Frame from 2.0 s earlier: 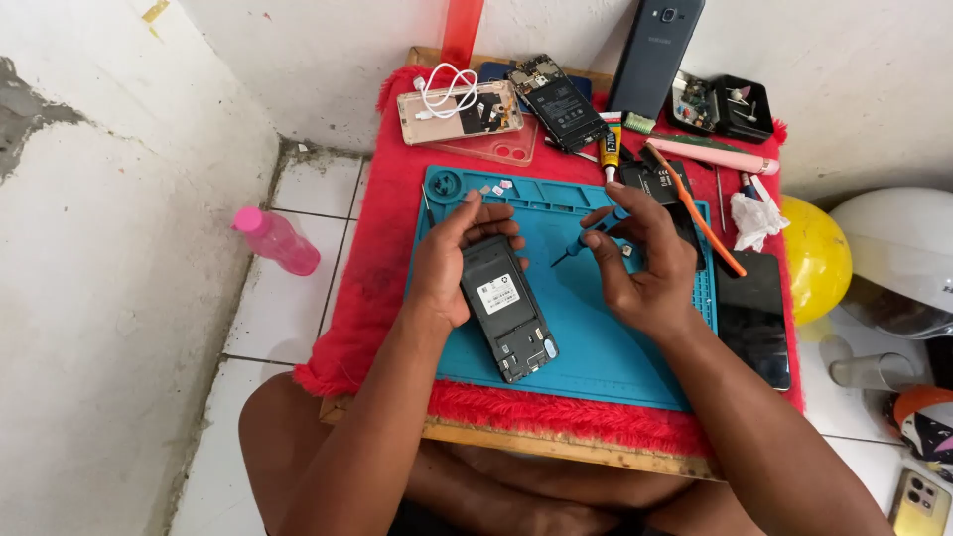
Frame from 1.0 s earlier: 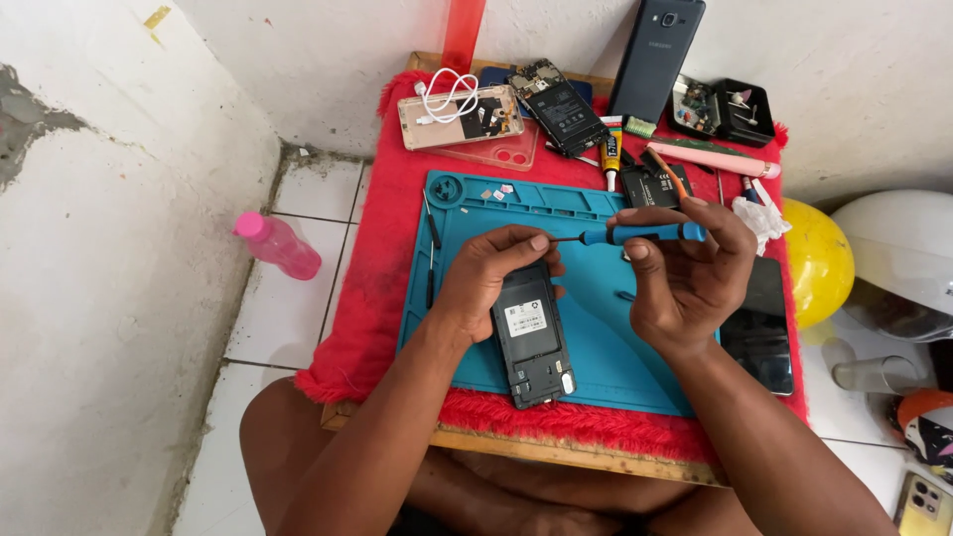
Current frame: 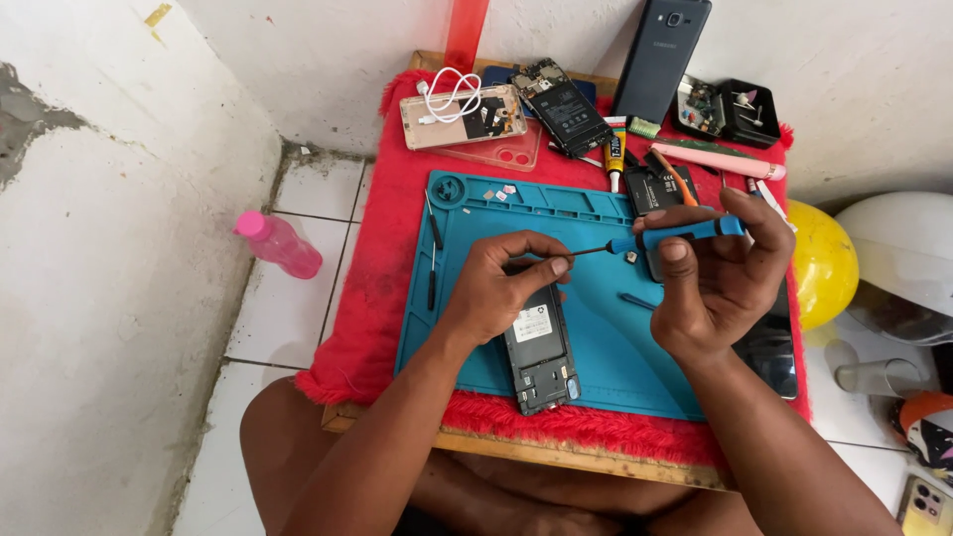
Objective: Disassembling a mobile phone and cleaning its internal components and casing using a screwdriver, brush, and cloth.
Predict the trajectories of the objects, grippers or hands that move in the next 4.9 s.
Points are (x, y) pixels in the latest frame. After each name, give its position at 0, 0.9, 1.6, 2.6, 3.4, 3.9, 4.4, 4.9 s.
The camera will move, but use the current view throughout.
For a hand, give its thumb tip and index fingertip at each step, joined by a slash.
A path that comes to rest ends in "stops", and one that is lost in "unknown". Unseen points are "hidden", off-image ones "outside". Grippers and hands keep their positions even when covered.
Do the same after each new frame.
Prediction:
blue screwdriver: (663, 238) (648, 247) (653, 244) (611, 254) (586, 281) (591, 270) (587, 270) (583, 274)
left hand: (565, 271)/(569, 260) (567, 275)/(572, 264) (551, 266)/(569, 247) (486, 212)/(551, 217) stops
right hand: (670, 238)/(730, 201) (647, 247)/(704, 201) (650, 247)/(715, 194) (614, 259)/(653, 202) (575, 286)/(600, 248) (597, 269)/(603, 240) (571, 291)/(599, 237) (575, 277)/(594, 240)

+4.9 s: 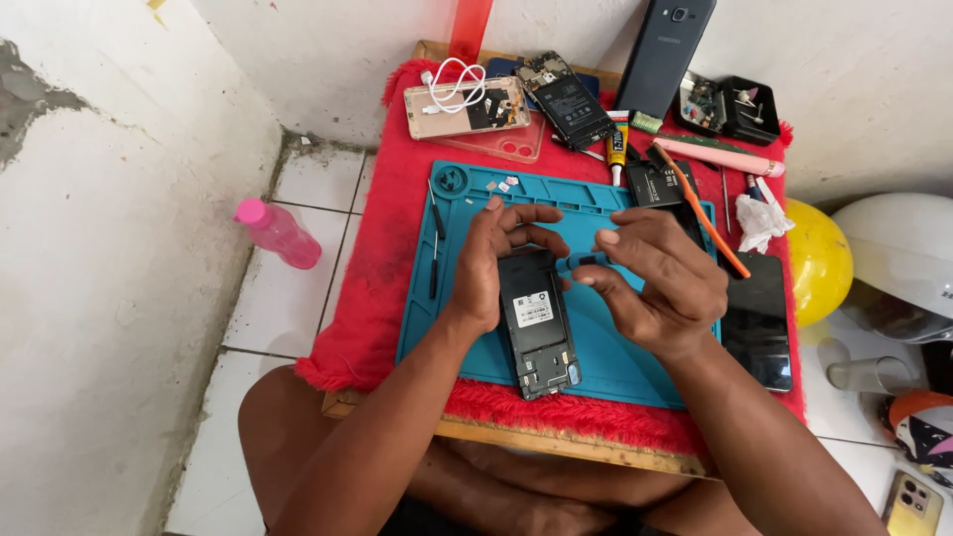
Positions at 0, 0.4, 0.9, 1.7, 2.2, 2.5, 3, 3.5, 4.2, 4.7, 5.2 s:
opened black phone with white label: (536, 323) (538, 323) (537, 323) (538, 324) (537, 322) (537, 322) (541, 320) (532, 321) (485, 296) (538, 348) (529, 340)
blue screwdriver: (588, 261) (594, 256) (590, 263) (581, 256) (580, 257) (581, 258) (717, 181) (690, 183) (684, 196) (688, 206) (718, 188)
small square silver phone component: (636, 247) (636, 247) (636, 247) (636, 247) (636, 247) (636, 247) (636, 247) (636, 247) (618, 251) (604, 261) (568, 234)
left hand: (493, 200)/(557, 211) (495, 199)/(558, 210) (493, 201)/(557, 212) (493, 202)/(555, 208) (489, 205)/(548, 194) (487, 205)/(544, 189) (535, 215)/(559, 216) (531, 222)/(541, 222) (445, 190)/(463, 183) (584, 256)/(596, 250) (557, 241)/(542, 218)
right hand: (580, 264)/(600, 227) (581, 279)/(610, 220) (582, 263)/(612, 229) (579, 251)/(590, 224) (579, 248)/(595, 225) (576, 249)/(593, 228) (736, 169)/(775, 125) (705, 170)/(727, 130) (710, 178)/(724, 136) (733, 185)/(750, 140) (747, 172)/(761, 125)

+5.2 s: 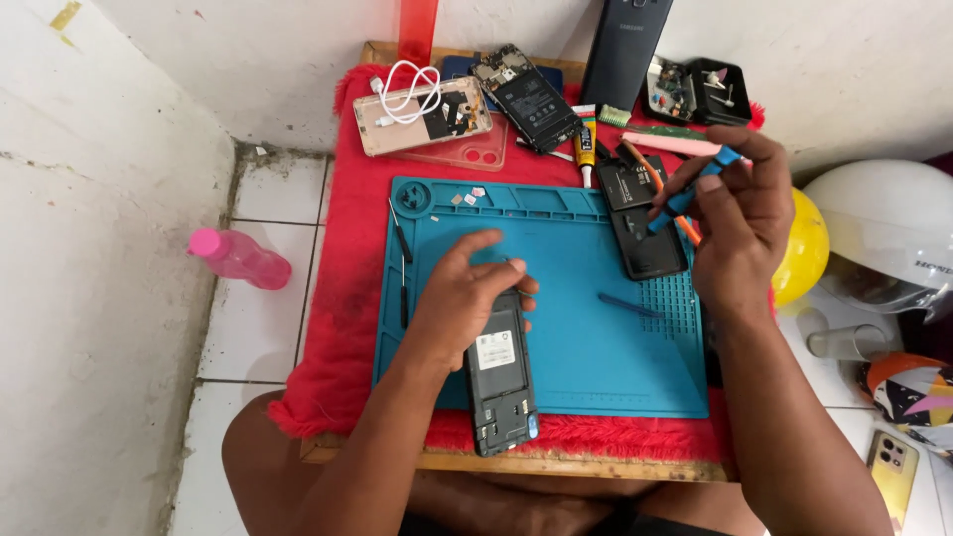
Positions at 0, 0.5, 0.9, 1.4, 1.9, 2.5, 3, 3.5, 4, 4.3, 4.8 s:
opened black phone with white label: (499, 369) (467, 369) (466, 323) (445, 322) (470, 336) (524, 354) (533, 353) (535, 348) (535, 353) (539, 351) (549, 340)
blue screwdriver: (681, 201) (663, 190) (650, 199) (652, 205) (667, 195) (659, 212) (648, 217) (655, 223) (652, 222) (656, 227) (648, 244)
small square silver phone component: (529, 253) (490, 228) stops
left hand: (518, 266)/(504, 236) (454, 258)/(457, 245) (452, 215)/(459, 203) (438, 220)/(448, 211) (480, 237)/(488, 227) (561, 257)/(572, 249) (559, 257)/(570, 255) (557, 251)/(566, 252) (566, 258)/(571, 257) (555, 247)/(555, 239) (536, 232)/(540, 226)
right hand: (708, 182)/(720, 133) (692, 178)/(721, 143) (680, 191)/(700, 161) (673, 187)/(676, 160) (687, 178)/(697, 150) (708, 193)/(728, 161) (689, 200)/(711, 163) (700, 212)/(728, 177) (689, 215)/(723, 180) (703, 223)/(739, 193) (688, 256)/(732, 241)

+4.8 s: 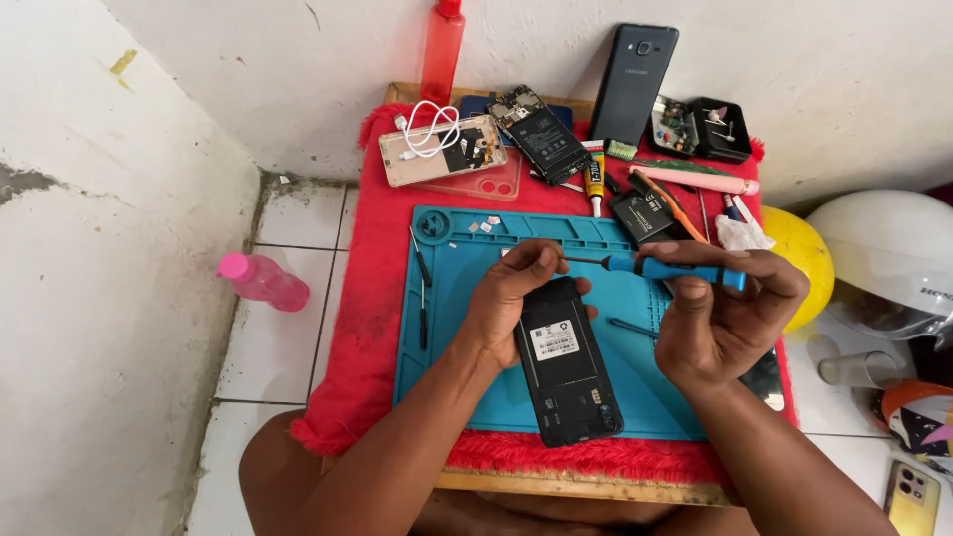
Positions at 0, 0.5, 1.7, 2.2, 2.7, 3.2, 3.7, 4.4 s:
left hand: (551, 257)/(554, 251) (552, 259)/(554, 256) (540, 250)/(556, 232) (551, 260)/(561, 243) (555, 264)/(568, 247) (568, 268)/(568, 256) (576, 274)/(578, 261) (582, 282)/(584, 263)
right hand: (696, 279)/(737, 265) (695, 279)/(735, 267) (693, 275)/(739, 263) (698, 265)/(744, 249) (707, 260)/(747, 241) (714, 263)/(756, 247) (716, 266)/(758, 250) (683, 271)/(757, 243)

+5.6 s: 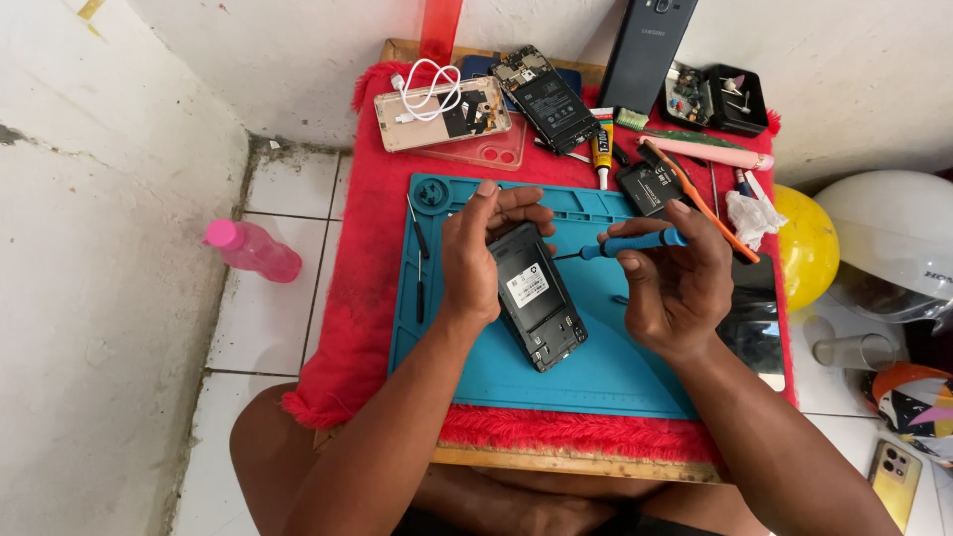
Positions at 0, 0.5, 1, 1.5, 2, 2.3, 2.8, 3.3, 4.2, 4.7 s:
blue screwdriver: (621, 246) (613, 256) (600, 260) (602, 258) (601, 259) (615, 253) (603, 262) (595, 268) (692, 196) (691, 193)
left hand: (489, 183)/(537, 189) (483, 181)/(539, 189) (483, 182)/(542, 188) (481, 183)/(543, 190) (485, 182)/(544, 190) (486, 182)/(545, 189) (488, 183)/(545, 190) (447, 186)/(541, 192) (519, 196)/(541, 205) (518, 196)/(543, 204)
right hand: (627, 247)/(673, 198) (625, 260)/(662, 220) (606, 258)/(634, 229) (614, 263)/(628, 229) (591, 281)/(631, 223) (601, 253)/(674, 205) (599, 258)/(617, 221) (596, 259)/(619, 238) (706, 182)/(724, 149) (708, 182)/(724, 147)

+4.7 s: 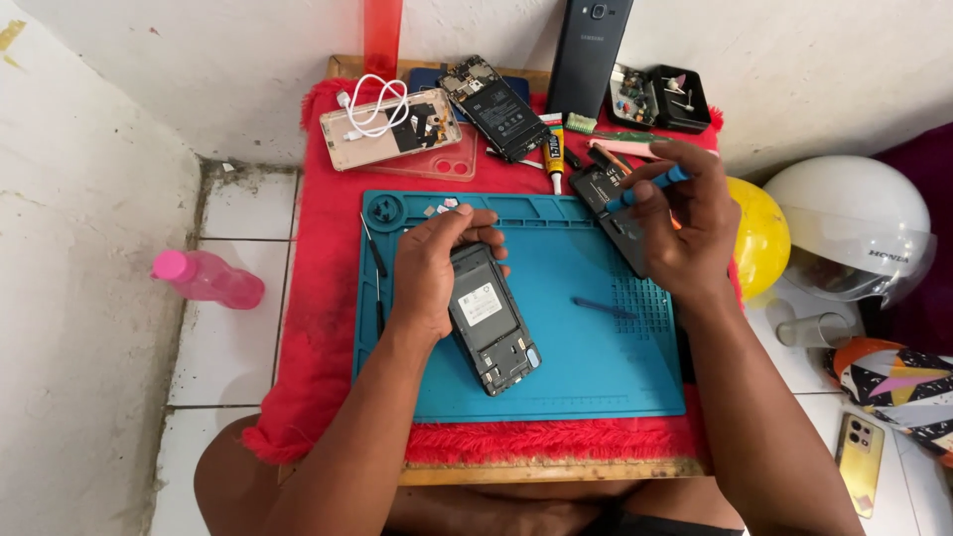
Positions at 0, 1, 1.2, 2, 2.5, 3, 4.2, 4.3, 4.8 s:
opened black phone with white label: (488, 317) (488, 317) (485, 317) (477, 317) (409, 316) (363, 315) (501, 360) (503, 359) (505, 341)
blue screwdriver: (631, 195) (729, 192) (649, 218) hidden hidden (640, 222) (424, 171) (426, 170) (522, 169)
black phone back cover: (622, 232) (622, 232) (622, 232) (621, 207) (601, 221) (610, 235) stops
flat black phone battery: (599, 186) (599, 186) (599, 186) (618, 178) (612, 179) (612, 179) (612, 179) (612, 179) hidden
orange-handled brush: (615, 161) (615, 161) (615, 161) (637, 180) (600, 199) stops
left hand: (467, 208)/(494, 214) (472, 212)/(496, 216) (467, 210)/(495, 214) (461, 207)/(494, 213) (364, 193)/(413, 197) (304, 199)/(353, 192) (517, 271)/(531, 269) (517, 272)/(533, 270) (486, 241)/(492, 231)
right hand: (646, 184)/(657, 149) (723, 172)/(718, 136) (625, 252)/(641, 222) (652, 247)/(653, 233) (627, 274)/(627, 260) (650, 197)/(647, 167) (445, 144)/(445, 145) (446, 143)/(446, 144) (566, 144)/(565, 140)

